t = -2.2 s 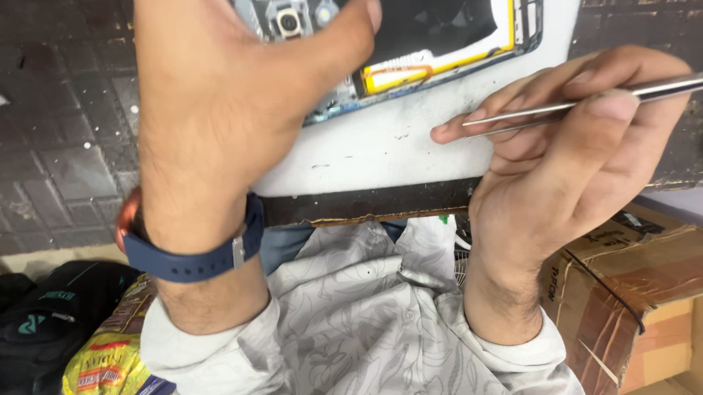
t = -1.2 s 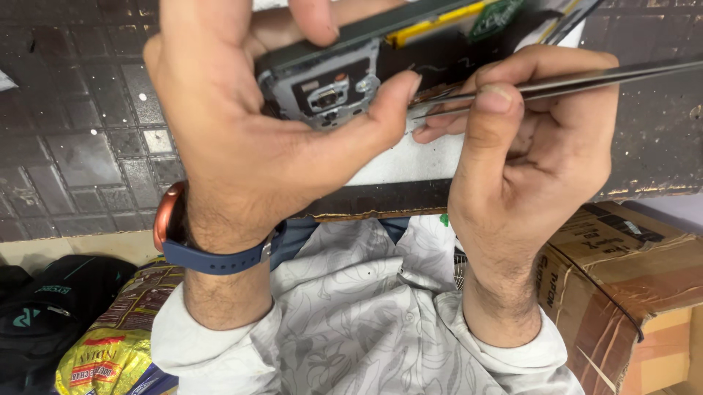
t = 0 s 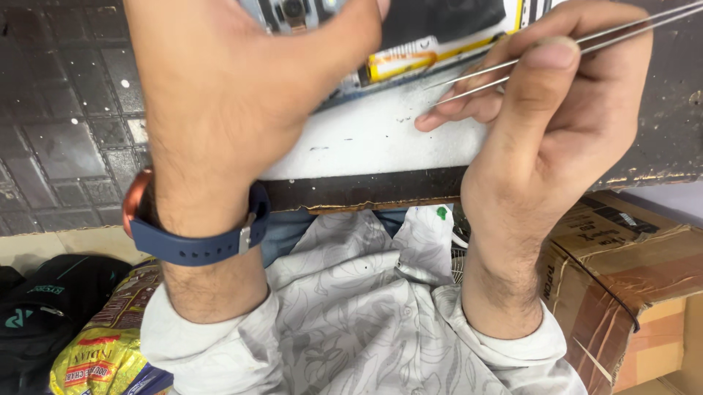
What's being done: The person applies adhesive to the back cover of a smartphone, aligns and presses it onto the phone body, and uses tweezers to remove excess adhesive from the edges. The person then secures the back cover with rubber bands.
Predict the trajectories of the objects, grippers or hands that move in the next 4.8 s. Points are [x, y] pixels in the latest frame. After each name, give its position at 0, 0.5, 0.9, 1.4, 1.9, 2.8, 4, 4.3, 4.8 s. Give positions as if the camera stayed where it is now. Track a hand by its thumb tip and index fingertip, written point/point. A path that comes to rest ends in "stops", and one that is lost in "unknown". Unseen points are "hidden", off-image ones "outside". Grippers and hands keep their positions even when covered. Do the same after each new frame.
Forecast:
opened smartphone body: [401, 27] [413, 24] [424, 21] [422, 19] [426, 24] [426, 31] [417, 38] [410, 32] [407, 33]
metal tweezers: [577, 46] [552, 51] [569, 67] [542, 70] [541, 65] [548, 62] [536, 91] [535, 117] [535, 105]
right hand: [548, 86]/[524, 61] [551, 80]/[530, 52] [516, 68]/[512, 70] [491, 63]/[497, 70] [488, 65]/[494, 67] [482, 63]/[489, 74] [486, 86]/[500, 90] [477, 99]/[495, 96] [473, 93]/[490, 93]

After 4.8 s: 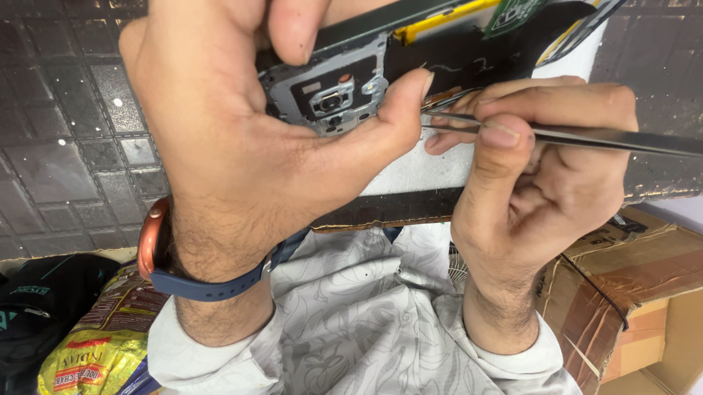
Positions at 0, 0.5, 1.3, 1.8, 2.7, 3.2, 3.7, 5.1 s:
opened smartphone body: [428, 53] [423, 51] [430, 43] [428, 42] [413, 41] [394, 34] hidden [450, 116]
metal tweezers: [566, 135] [565, 138] [573, 120] [567, 99] [565, 127] [566, 43] [452, 47] outside
left hand: [374, 98]/[287, 68] [374, 103]/[281, 56] [375, 109]/[276, 35] [369, 112]/[274, 36] [351, 104]/[308, 59] [342, 100]/[325, 66] unknown
right hand: [497, 119]/[513, 115] [501, 126]/[519, 121] [510, 111]/[518, 108] [510, 100]/[512, 97] [513, 127]/[515, 120] [521, 81]/[521, 78] [515, 17]/[485, 68] [545, 145]/[569, 124]

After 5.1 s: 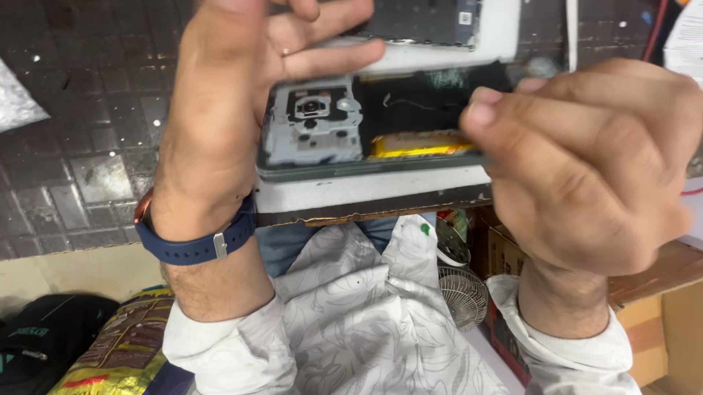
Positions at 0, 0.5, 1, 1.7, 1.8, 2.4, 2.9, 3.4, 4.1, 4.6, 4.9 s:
opened smartphone body: [395, 118] [437, 97] [409, 93] [398, 103] [397, 106] [428, 99] [416, 99] [494, 114] [431, 119] [456, 124] [439, 120]
left hand: [243, 24]/[326, 4] [412, 140]/[392, 52] [417, 100]/[406, 67] [416, 107]/[406, 74] [414, 105]/[406, 75] [416, 105]/[406, 73] [351, 98]/[352, 20] unknown
right hand: [469, 136]/[476, 116] [487, 103]/[500, 91] [454, 85]/[481, 79] [430, 91]/[451, 86] [427, 95]/[448, 91] [443, 100]/[475, 85] [463, 93]/[496, 81] [547, 123]/[603, 128] [461, 137]/[509, 113] [468, 126]/[498, 116] [466, 133]/[489, 129]

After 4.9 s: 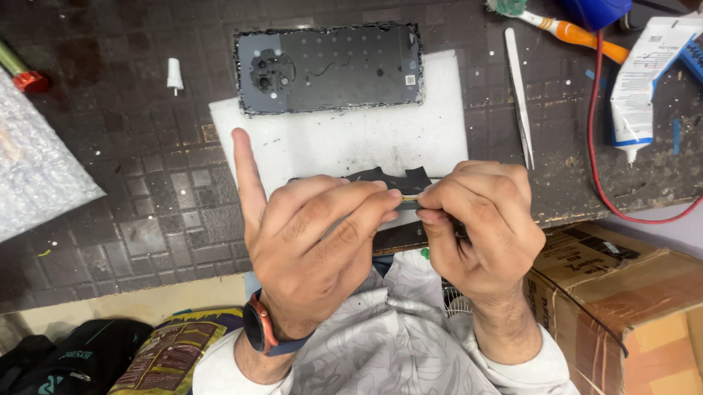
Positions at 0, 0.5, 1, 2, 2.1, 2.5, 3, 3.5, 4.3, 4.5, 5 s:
opened smartphone body: [390, 187] [398, 206] [348, 270] [356, 299] [351, 285] [340, 291] [342, 274] [338, 291] [322, 253] [335, 261] [347, 255]
left hand: [395, 201]/[396, 191] [391, 308]/[237, 177] [203, 380]/[332, 180] [320, 345]/[348, 245] [304, 334]/[340, 228] [297, 337]/[337, 252] [191, 389]/[342, 224] [178, 385]/[342, 263] [172, 310]/[314, 225] [195, 316]/[308, 212] [260, 287]/[309, 229]
right hand: [420, 191]/[432, 191] [447, 258]/[468, 269] [377, 313]/[474, 251] [367, 329]/[451, 237] [376, 327]/[441, 229] [374, 317]/[434, 248] [365, 326]/[434, 231] [334, 331]/[430, 223] [364, 310]/[422, 219] [389, 309]/[436, 222] [400, 273]/[434, 255]

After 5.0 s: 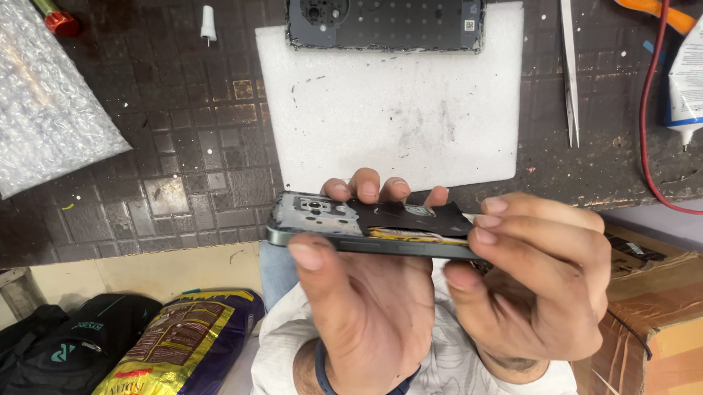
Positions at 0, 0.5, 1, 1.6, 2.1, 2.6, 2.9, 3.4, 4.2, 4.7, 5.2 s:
opened smartphone body: [390, 225] [413, 229] [414, 172] [372, 167] [408, 167] [410, 166] [405, 162] [418, 182] [405, 153] stops
dark phone back cover: [384, 22] [384, 22] [384, 22] [384, 22] [384, 22] [384, 22] [384, 22] [384, 22] [384, 22] outside [392, 0]
left hand: [294, 251]/[346, 194] [393, 245]/[373, 197] [376, 260]/[299, 173] [342, 175]/[328, 147] [336, 178]/[328, 159] [344, 173]/[328, 157] [343, 178]/[328, 160] [319, 232]/[274, 114] [352, 221]/[293, 100] [350, 219]/[296, 101] [353, 218]/[300, 99]
right hand: [447, 249]/[488, 232] [454, 239]/[480, 239] [452, 170]/[469, 169] [401, 170]/[412, 158] [461, 169]/[498, 151] [454, 179]/[491, 154] [444, 175]/[475, 154] [456, 193]/[484, 222] [459, 122]/[502, 46] [406, 55]/outside [411, 60]/outside

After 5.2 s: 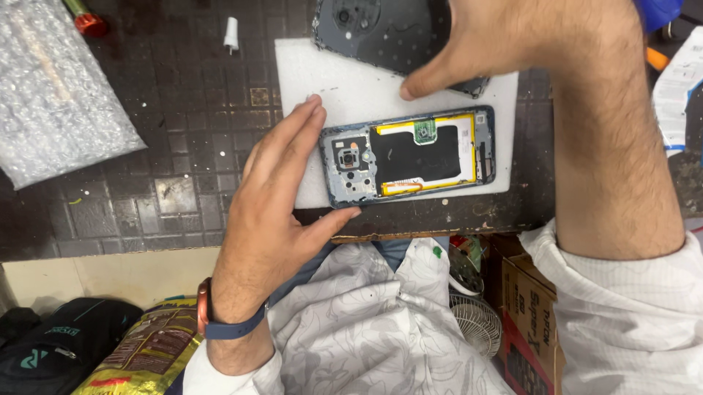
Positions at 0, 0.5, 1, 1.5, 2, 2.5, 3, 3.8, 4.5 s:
opened smartphone body: [408, 157] [408, 157] [408, 157] [408, 157] [404, 163] [401, 164] [400, 162] [381, 157] [418, 171]
dark phone back cover: [395, 35] [432, 39] [436, 131] [404, 167] [402, 161] [399, 162] [398, 157] [381, 151] [418, 164]
left hand: [358, 218]/[320, 111] [355, 222]/[317, 121] [367, 244]/[308, 117] [364, 231]/[320, 124] [353, 214]/[328, 130] [357, 224]/[328, 138] [360, 216]/[325, 132] [347, 180]/[365, 170] [265, 221]/[296, 124]
right hand: [410, 85]/[443, 20] [454, 32]/[484, 42] [438, 189]/[466, 95] [386, 220]/[382, 134] [377, 211]/[377, 134] [403, 216]/[372, 143] [418, 185]/[399, 143] [402, 174]/[397, 165] [449, 170]/[471, 174]

